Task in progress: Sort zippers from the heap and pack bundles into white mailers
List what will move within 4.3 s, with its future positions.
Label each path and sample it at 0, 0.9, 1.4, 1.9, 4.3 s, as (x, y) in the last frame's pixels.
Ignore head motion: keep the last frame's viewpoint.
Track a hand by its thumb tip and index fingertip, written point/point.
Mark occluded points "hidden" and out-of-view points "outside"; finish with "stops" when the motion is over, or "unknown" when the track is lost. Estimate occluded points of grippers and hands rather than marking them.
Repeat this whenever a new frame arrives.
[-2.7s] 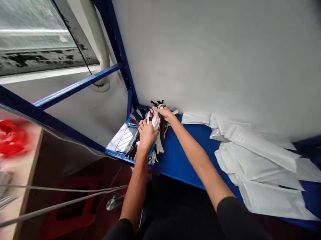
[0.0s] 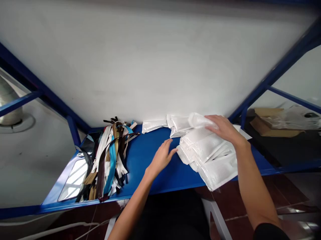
white bubble mailer: (202, 121) (185, 121) (181, 122) stops
white bubble mailer: (215, 121) (215, 121) (214, 121) (191, 131) (211, 140)
left hand: (177, 149)/(175, 140) (189, 130)/(188, 121) (183, 130)/(184, 123) (191, 137)/(183, 124) (161, 148)/(160, 151)
right hand: (204, 129)/(201, 120) (216, 138)/(216, 134) (212, 125)/(208, 121) (201, 130)/(194, 125) unknown

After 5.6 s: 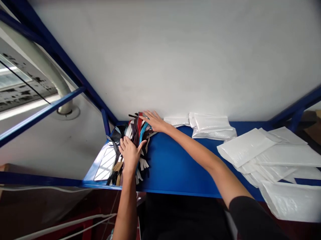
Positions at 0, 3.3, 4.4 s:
gray-blue and white zipper bundle: hidden (181, 144) (151, 151)
left hand: (142, 137)/(127, 134) (172, 155)/(176, 153) (159, 153)/(159, 155)
right hand: (151, 124)/(141, 116) (196, 159)/(182, 154) (157, 132)/(157, 137)

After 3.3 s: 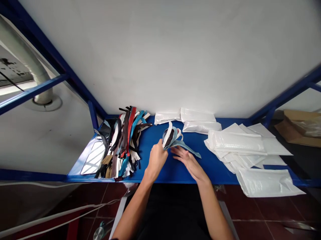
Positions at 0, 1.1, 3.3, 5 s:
gray-blue and white zipper bundle: (172, 138) (142, 144) (105, 151) (105, 151)
white bubble mailer: (199, 117) (199, 117) (221, 127) (248, 163)
pink, white and black zipper bundle: hidden hidden (182, 144) (129, 120)
left hand: (163, 148)/(167, 146) (150, 146)/(150, 148) (158, 145)/(157, 141) (130, 133)/(126, 127)
right hand: (184, 151)/(172, 147) (148, 126)/(148, 131) (231, 123)/(219, 113) (134, 109)/(125, 107)

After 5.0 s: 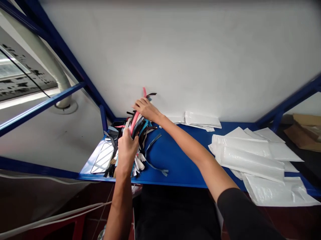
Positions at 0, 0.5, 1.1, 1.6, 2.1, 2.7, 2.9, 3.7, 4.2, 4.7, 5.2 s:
pink, white and black zipper bundle: (136, 122) (132, 139) (132, 139) (132, 139) (132, 139) (132, 139) (132, 139) (132, 139) (132, 139) hidden hidden
white bubble mailer: (203, 119) (199, 120) (201, 132) (186, 168) (200, 155) (223, 134) (288, 130) (255, 172) stops
green, brown and white zipper bundle: hidden hidden hidden hidden hidden (187, 155) (180, 147) (177, 147) (155, 128) (130, 133) (127, 138)
white bubble mailer: (176, 119) (176, 119) (176, 119) (176, 119) (176, 119) (176, 119) (176, 119) (176, 119) (176, 119) (176, 119) (170, 130)
left hand: (138, 134)/(134, 129) (162, 147)/(159, 139) (193, 147)/(179, 123) (184, 147)/(192, 150) (154, 142)/(162, 143) (188, 157)/(189, 148) (184, 154)/(181, 160) (173, 157)/(170, 144) (163, 142)/(164, 143) (139, 141)/(124, 136) (165, 141)/(155, 128)
right hand: (142, 112)/(134, 109) (190, 125)/(187, 116) (200, 123)/(198, 119) (184, 171)/(177, 159) unknown

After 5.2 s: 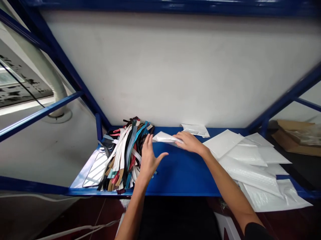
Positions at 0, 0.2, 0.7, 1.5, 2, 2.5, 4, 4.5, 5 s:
white bubble mailer: (167, 138) (191, 161) (192, 162) (194, 138) (248, 132) (230, 145) stops
gray, blue and black zipper bundle: hidden hidden hidden (171, 153) (172, 149) (171, 141) (140, 134) stops
white zipper: hidden hidden hidden hidden (167, 179) (167, 179) (172, 168) (156, 170) hidden
dark green zipper: hidden hidden hidden hidden hidden (156, 179) (173, 161) hidden hidden
left hand: (162, 149)/(152, 137) (173, 152)/(167, 149) (178, 171)/(176, 153) (156, 156)/(156, 149) (175, 151)/(177, 152) (163, 144)/(167, 145) (168, 162)/(170, 163) (164, 160)/(166, 156) (139, 133)/(133, 127)
right hand: (175, 141)/(171, 137) (203, 151)/(188, 146) (220, 138)/(207, 131) (209, 120)/(203, 115) (318, 118)/(284, 114) (239, 146)/(271, 143) (177, 170)/(176, 171) (159, 155)/(160, 153) (207, 156)/(200, 138)

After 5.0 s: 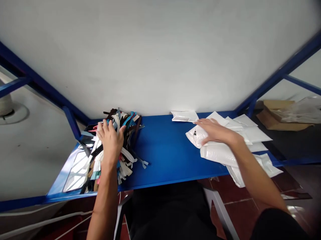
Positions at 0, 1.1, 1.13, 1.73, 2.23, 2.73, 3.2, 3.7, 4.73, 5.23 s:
dark green zipper: hidden (125, 126) (125, 127) (114, 139) stops
white bubble mailer: (184, 116) (184, 116) (184, 116) (181, 116) (175, 135) (195, 144) (185, 146) (185, 102) stops
white, green and brown zipper bundle: hidden hidden hidden hidden hidden hidden hidden (159, 137) (162, 144) (161, 148)
left hand: (123, 126)/(114, 119) (110, 131)/(109, 134) (109, 135)/(109, 137) (159, 131)/(159, 126) (166, 138)/(167, 131) (182, 163)/(177, 143) (166, 153)/(168, 144) (139, 151)/(138, 146) (156, 138)/(148, 123) (167, 135)/(158, 119)
right hand: (198, 143)/(191, 125) (219, 140)/(221, 124) (216, 138)/(217, 122) (176, 119)/(171, 114) (175, 146)/(174, 130) (226, 137)/(204, 125) (220, 122)/(195, 118) (185, 91)/(185, 88) unknown

